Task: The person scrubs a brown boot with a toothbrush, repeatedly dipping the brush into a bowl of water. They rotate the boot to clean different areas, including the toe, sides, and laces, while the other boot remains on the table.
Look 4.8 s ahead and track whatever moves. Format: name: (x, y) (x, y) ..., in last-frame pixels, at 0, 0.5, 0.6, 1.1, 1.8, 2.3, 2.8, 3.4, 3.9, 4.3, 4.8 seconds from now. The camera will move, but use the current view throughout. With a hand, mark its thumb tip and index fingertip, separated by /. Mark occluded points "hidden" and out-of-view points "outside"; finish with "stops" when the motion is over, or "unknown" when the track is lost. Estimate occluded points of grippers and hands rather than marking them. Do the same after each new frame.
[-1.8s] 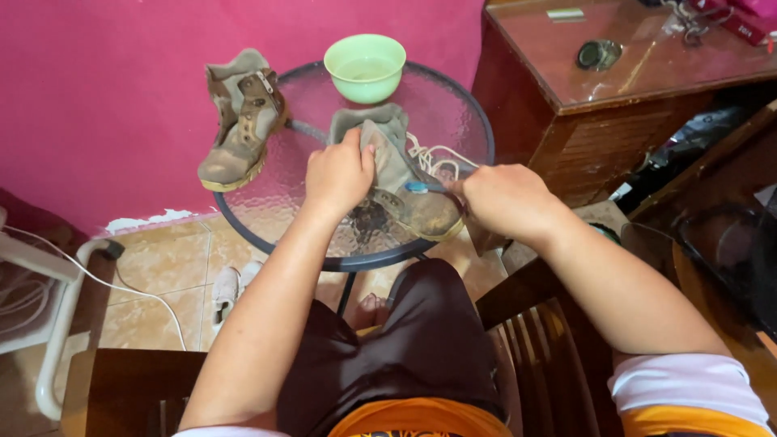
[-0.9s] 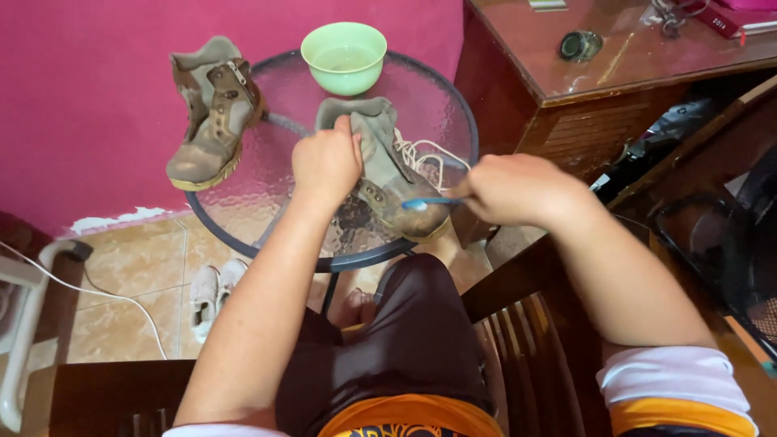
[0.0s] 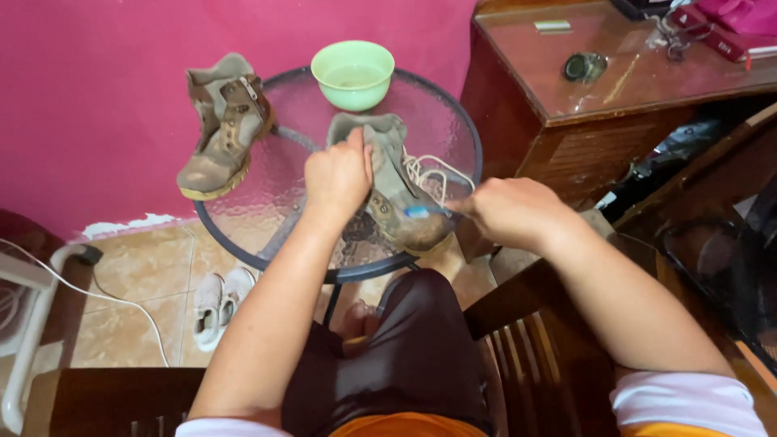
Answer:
blue toothbrush: (433, 210) (406, 198) (409, 197) (442, 203) (423, 212) (444, 192) (409, 217) (421, 203) (452, 204) (448, 202) (425, 193)
left hand: (369, 149)/(357, 141) (366, 147)/(358, 129) (365, 154)/(356, 133) (371, 157)/(354, 151) (372, 151)/(360, 146) (377, 148)/(365, 143) (382, 146)/(372, 140) (380, 150)/(371, 144) (380, 147)/(371, 139) stops
right hand: (476, 215)/(451, 217) (444, 210)/(423, 203) (445, 213)/(432, 211) (472, 228)/(476, 229) (468, 235)/(456, 227) (479, 219)/(466, 215) (438, 223)/(439, 229) (449, 223)/(437, 215) (495, 223)/(480, 217) (485, 210)/(469, 208) (454, 203)/(444, 206)

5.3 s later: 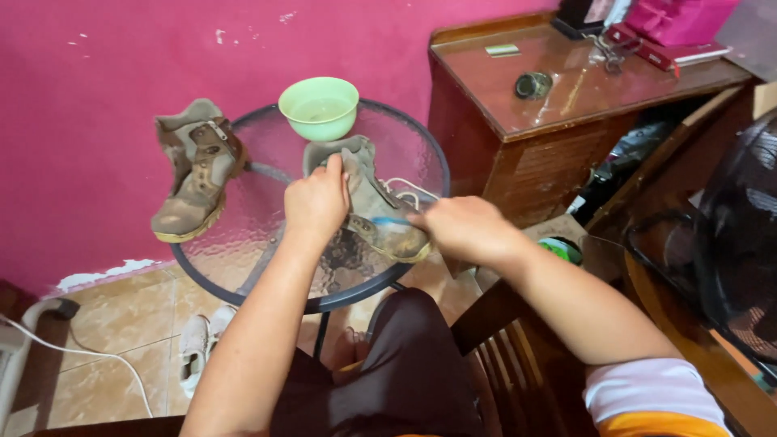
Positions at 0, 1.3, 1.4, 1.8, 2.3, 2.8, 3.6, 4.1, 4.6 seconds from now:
brown and grey boot: (365, 200) (371, 198) (373, 195) (373, 197) (357, 201) (347, 205) stops
blue toothbrush: (398, 221) (430, 215) (420, 208) (417, 211) (385, 221) (381, 235) (393, 228) (418, 230) (401, 221)
left hand: (346, 178)/(336, 172) (349, 176)/(341, 170) (352, 174)/(343, 169) (350, 177)/(343, 170) (333, 173)/(328, 170) (314, 175)/(314, 170) (319, 178)/(319, 169) (316, 177)/(318, 168) (323, 177)/(326, 164)
right hand: (433, 234)/(426, 242) (458, 224)/(467, 233) (433, 221)/(443, 234) (447, 254)/(443, 227) (421, 233)/(410, 229) (417, 243)/(403, 241) (458, 274)/(422, 236) (463, 234)/(443, 235) (444, 248)/(424, 235)

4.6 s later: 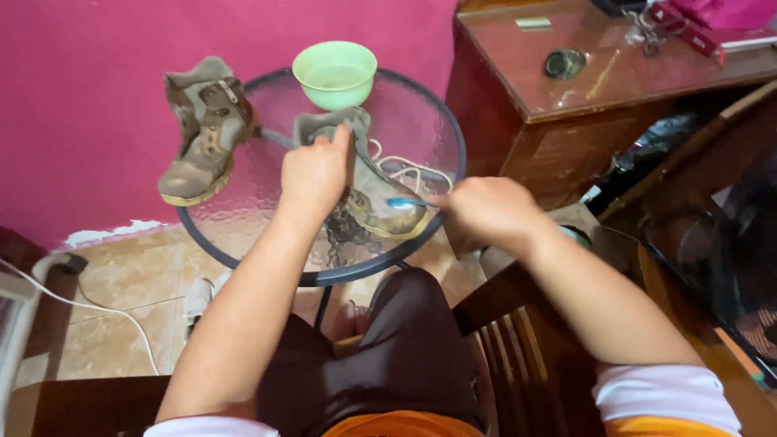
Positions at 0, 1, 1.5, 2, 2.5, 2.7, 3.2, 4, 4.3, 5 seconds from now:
blue toothbrush: (415, 202) (452, 174) (443, 202) (438, 209) (421, 220) (413, 221) (432, 219) (436, 217) (426, 225) (427, 234)
left hand: (337, 149)/(341, 135) (340, 155)/(334, 142) (340, 151)/(334, 134) (341, 152)/(334, 133) (336, 151)/(338, 134) (333, 153)/(337, 135) (342, 154)/(340, 137) (346, 157)/(345, 138) (349, 158)/(348, 136) (356, 162)/(359, 144)
right hand: (458, 232)/(438, 217) (492, 193)/(476, 188) (479, 209)/(467, 210) (478, 218)/(458, 215) (467, 251)/(448, 230) (464, 246)/(436, 228) (480, 221)/(454, 220) (459, 210)/(446, 208) (449, 213)/(438, 211) (444, 225)/(431, 221)

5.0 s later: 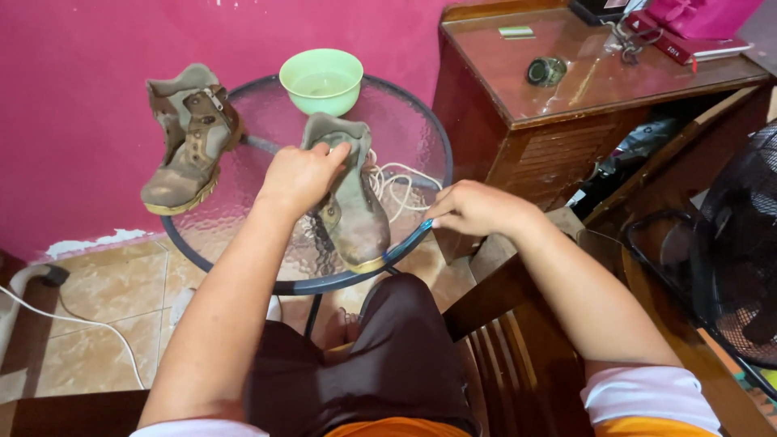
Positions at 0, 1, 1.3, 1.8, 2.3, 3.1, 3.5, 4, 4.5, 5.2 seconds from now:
brown and grey boot: (348, 194) (337, 184) (341, 186) (331, 190) (318, 192) (313, 195) (324, 194) (323, 193) (325, 194) (331, 194)
blue toothbrush: (413, 238) (402, 234) (397, 232) (383, 233) (367, 246) (364, 240) (374, 239) (382, 207) (368, 229) (368, 222)
left hand: (340, 167)/(344, 149) (390, 268)/(375, 230) (378, 272)/(366, 236) (359, 278)/(344, 242) (342, 275)/(320, 242) (348, 270)/(323, 235) (352, 275)/(332, 240) (351, 275)/(330, 241) (351, 277)/(327, 242) (354, 280)/(309, 233)
right hand: (430, 229)/(416, 225) (420, 229)/(414, 226) (414, 223)/(411, 220) (404, 226)/(398, 223) (387, 241)/(384, 234) (387, 233)/(384, 224) (391, 233)/(389, 227) (406, 207)/(408, 206) (390, 230)/(405, 229) (395, 227)/(412, 225)

